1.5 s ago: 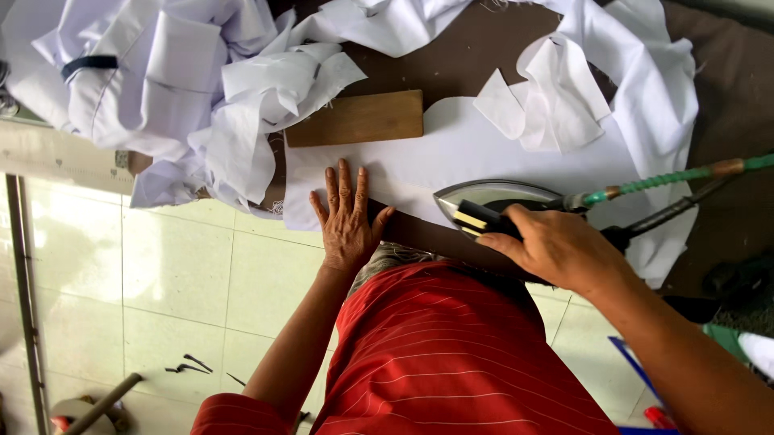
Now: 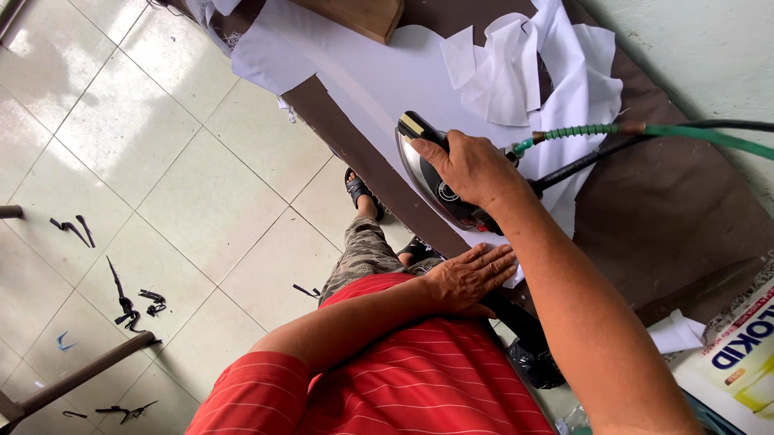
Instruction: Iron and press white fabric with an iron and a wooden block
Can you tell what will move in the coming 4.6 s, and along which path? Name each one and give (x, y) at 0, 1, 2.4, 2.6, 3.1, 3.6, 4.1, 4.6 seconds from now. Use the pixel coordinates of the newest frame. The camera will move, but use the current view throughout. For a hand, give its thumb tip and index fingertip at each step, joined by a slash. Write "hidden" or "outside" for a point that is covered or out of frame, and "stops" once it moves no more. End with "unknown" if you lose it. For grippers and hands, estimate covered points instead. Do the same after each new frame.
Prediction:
steam iron with green hose: (450, 179) (456, 187) (409, 129) (387, 101) (336, 48) (310, 22) (391, 102) (452, 158)
wooden block: (357, 12) (357, 12) (357, 12) (357, 12) (357, 12) (357, 12) (352, 12) (298, 26)
left hand: (497, 322)/(517, 268) (373, 140)/(372, 125) (363, 123)/(350, 85) (350, 108)/(332, 72) (325, 98)/(303, 63) (297, 78)/(275, 41) (344, 24)/outside (293, 61)/(316, 12)
right hand: (418, 133)/(449, 159) (447, 175)/(472, 194) (405, 131)/(432, 159) (374, 95)/(406, 124) (310, 31)/(353, 64) (289, 7)/(336, 46) (388, 117)/(417, 146) (440, 158)/(456, 184)

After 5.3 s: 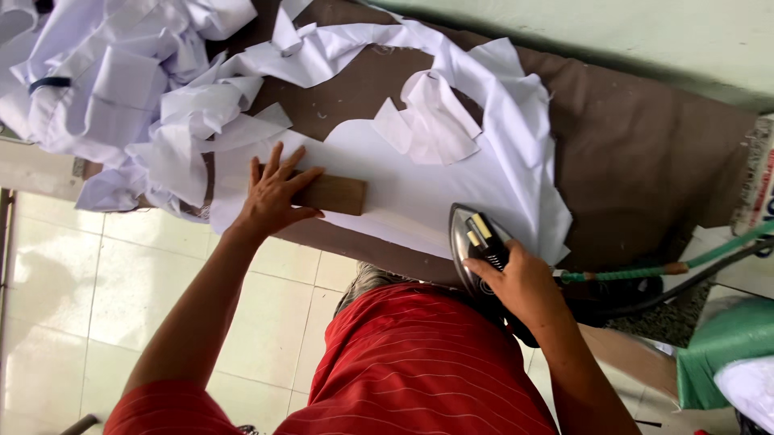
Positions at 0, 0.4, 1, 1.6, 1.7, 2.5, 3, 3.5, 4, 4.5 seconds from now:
steam iron with green hose: (486, 256) (597, 194) (621, 158) (591, 158) stops
wooden block: (314, 190) (453, 242) (312, 181) (199, 149) (199, 142) (186, 153) stops
long white collar strip: (435, 118) (435, 118) (435, 118) (435, 118) (435, 118) (488, 122) (386, 180) (374, 196) (372, 185) (376, 190)
left hand: (320, 218)/(322, 172) (452, 268)/(473, 228) (325, 204)/(308, 158) (223, 146)/(183, 142) (221, 143)/(182, 142) (422, 70)/(449, 81) (277, 134)/(263, 139) (256, 160)/(249, 155) (258, 153)/(239, 144) (250, 147)/(241, 145)
right hand: (463, 259)/(497, 264) (596, 192)/(613, 191) (628, 177)/(645, 184) (467, 197)/(474, 195) (449, 170)/(456, 167) (518, 153)/(519, 118) (501, 200)/(507, 193) (479, 226)/(487, 221) (476, 213)/(495, 208) (485, 216)/(505, 207)

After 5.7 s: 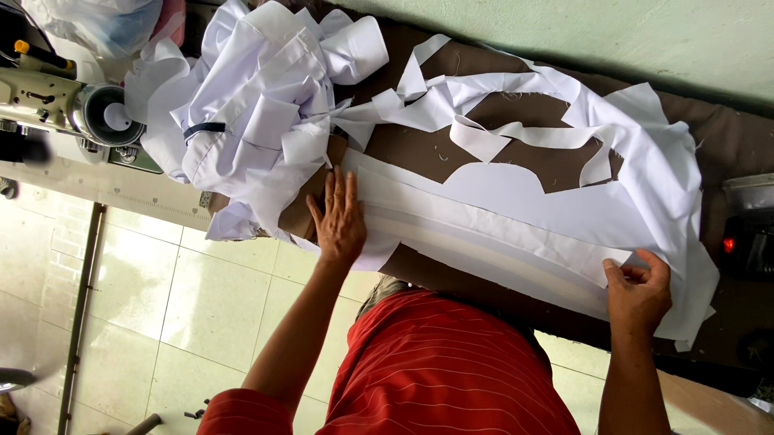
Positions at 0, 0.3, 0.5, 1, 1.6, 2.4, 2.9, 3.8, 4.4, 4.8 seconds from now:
steam iron with green hose: (750, 227) (750, 227) (750, 227) (750, 227) (750, 227) (750, 227) (750, 227) (750, 227) outside (595, 266)
long white collar strip: (484, 221) (479, 220) (481, 221) (481, 221) (478, 219) (477, 220) (476, 217) (468, 216) stops
left hand: (359, 201)/(349, 169) (369, 195)/(351, 165) (393, 214)/(359, 184) (403, 202)/(374, 166) (401, 198)/(373, 163) (423, 219)/(402, 182) (439, 220)/(415, 180) (513, 281)/(517, 235) (514, 279)/(519, 232) (493, 261)/(483, 212)
right hand: (608, 264)/(639, 252) (609, 264)/(636, 254) (608, 266)/(634, 255) (608, 263)/(630, 254) (599, 271)/(631, 254) (560, 265)/(606, 239) (554, 264)/(601, 239) (602, 287)/(633, 264) outside (579, 269)/(592, 266)

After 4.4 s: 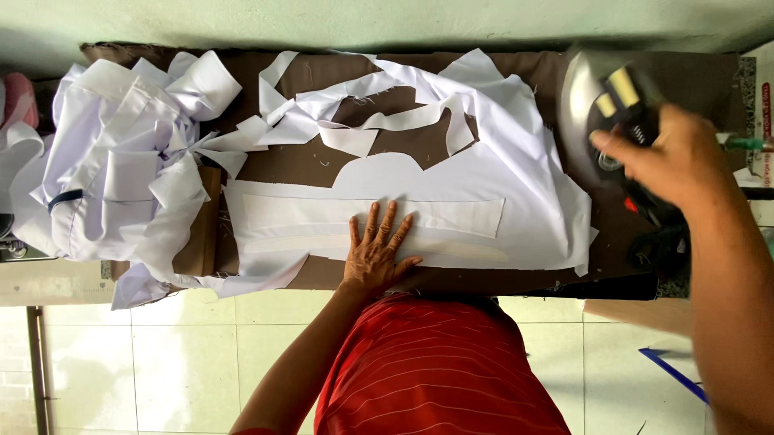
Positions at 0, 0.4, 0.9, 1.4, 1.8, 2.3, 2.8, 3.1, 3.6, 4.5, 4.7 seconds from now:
steam iron with green hose: (619, 133) (468, 225) (472, 221) (447, 213) (449, 215) (447, 216) (447, 215) (445, 214) (441, 216) (445, 215) (449, 214)
left hand: (420, 259)/(411, 215) (395, 248)/(373, 207) (388, 244)/(363, 205) (341, 220)/(301, 197) (336, 214)/(285, 194) (338, 215)/(282, 194) (338, 214)/(283, 193) (337, 215)/(283, 193) (333, 214)/(280, 193) (310, 213)/(266, 198) (311, 214)/(266, 198)
right hand: (599, 137)/(625, 128) (454, 233)/(469, 227) (471, 226)/(486, 218) (453, 218)/(461, 212) (456, 218)/(461, 213) (455, 219)/(460, 211) (454, 218)/(461, 213) (454, 219)/(464, 218) (454, 219)/(463, 214) (452, 222)/(461, 214) (452, 219)/(461, 207)

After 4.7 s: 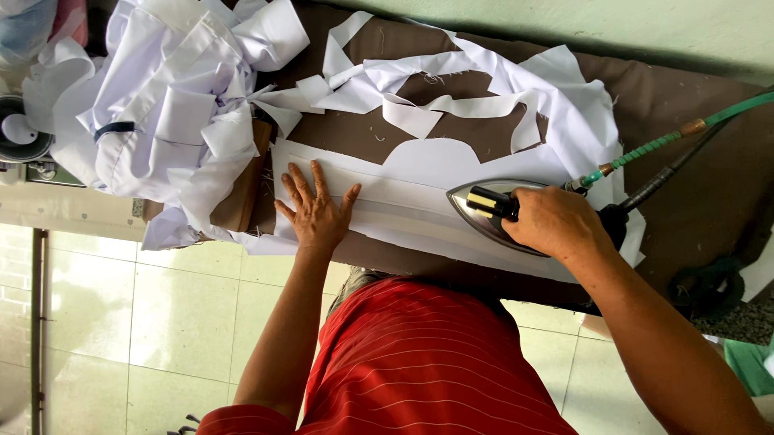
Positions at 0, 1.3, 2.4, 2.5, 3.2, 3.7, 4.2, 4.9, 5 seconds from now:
steam iron with green hose: (520, 215) (485, 216) (466, 207) (471, 209) (544, 212) (515, 217) stops
left hand: (358, 187)/(314, 162) (374, 205)/(334, 168) (396, 212)/(374, 177) (396, 213)/(374, 177) (399, 213)/(374, 177) (391, 211)/(365, 180) (333, 201)/(317, 187) (391, 229)/(402, 205) (384, 226)/(393, 201)
right hand: (509, 219)/(517, 208) (474, 223)/(483, 217) (449, 211)/(461, 210) (455, 214)/(465, 214) (538, 209)/(549, 211) (507, 222)/(518, 221) (507, 223)/(518, 220) (504, 223)/(513, 214) (507, 223)/(511, 214)

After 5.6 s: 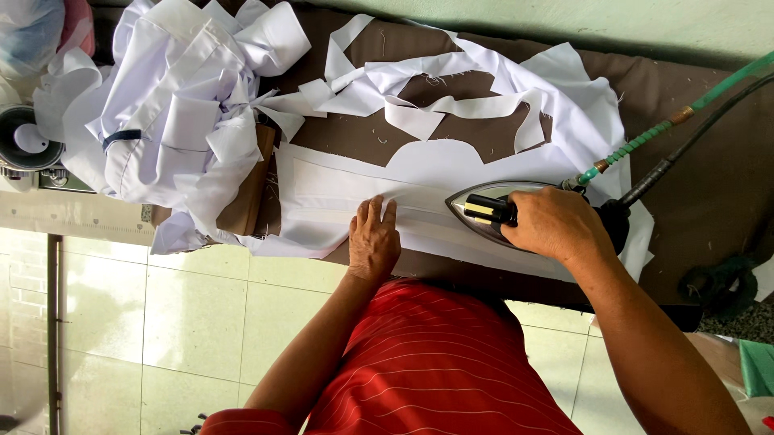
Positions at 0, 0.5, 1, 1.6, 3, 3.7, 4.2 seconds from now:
steam iron with green hose: (518, 216) (517, 216) (545, 205) (481, 215) (433, 202) stops
left hand: (387, 232)/(392, 204) (387, 231)/(392, 205) (386, 230)/(391, 205) (376, 227)/(373, 197) (289, 206)/(283, 181) (345, 208)/(307, 182) (274, 193)/(243, 172)
right hand: (508, 226)/(516, 216) (507, 224)/(515, 214) (542, 197)/(563, 199) (468, 220)/(478, 216) (411, 214)/(428, 197) stops

